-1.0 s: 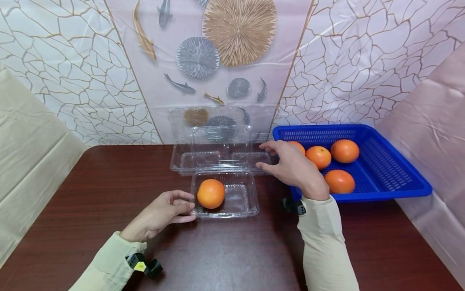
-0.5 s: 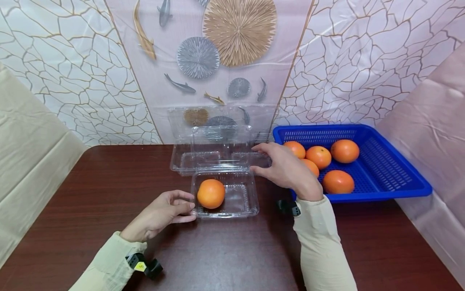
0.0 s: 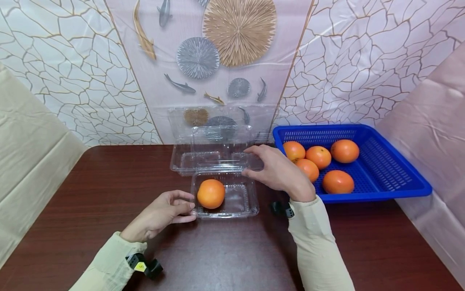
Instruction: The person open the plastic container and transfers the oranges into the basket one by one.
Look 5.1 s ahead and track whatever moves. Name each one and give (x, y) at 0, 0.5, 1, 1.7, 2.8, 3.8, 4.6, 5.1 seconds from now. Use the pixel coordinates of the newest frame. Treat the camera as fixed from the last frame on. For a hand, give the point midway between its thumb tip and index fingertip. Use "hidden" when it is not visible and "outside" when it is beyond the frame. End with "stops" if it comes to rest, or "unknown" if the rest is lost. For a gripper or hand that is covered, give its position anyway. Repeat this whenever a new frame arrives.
orange: (211, 194) (211, 194) (211, 194) (211, 194) (211, 194) (210, 195) (211, 193) (218, 185)
right hand: (248, 162) (242, 165) (235, 170) (227, 175) (212, 192) (208, 198) (210, 195) (215, 188)

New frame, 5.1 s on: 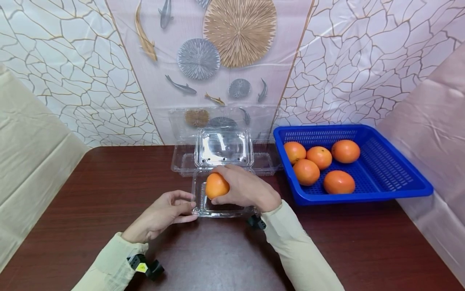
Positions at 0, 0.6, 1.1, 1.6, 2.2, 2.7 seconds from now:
orange: (219, 186) (228, 178) (235, 173) (245, 168) (259, 161) (282, 155)
left hand: (201, 200) (201, 201) (201, 201) (201, 201) (195, 197) (191, 193)
right hand: (216, 188) (226, 178) (233, 173) (242, 167) (256, 160) (280, 152)

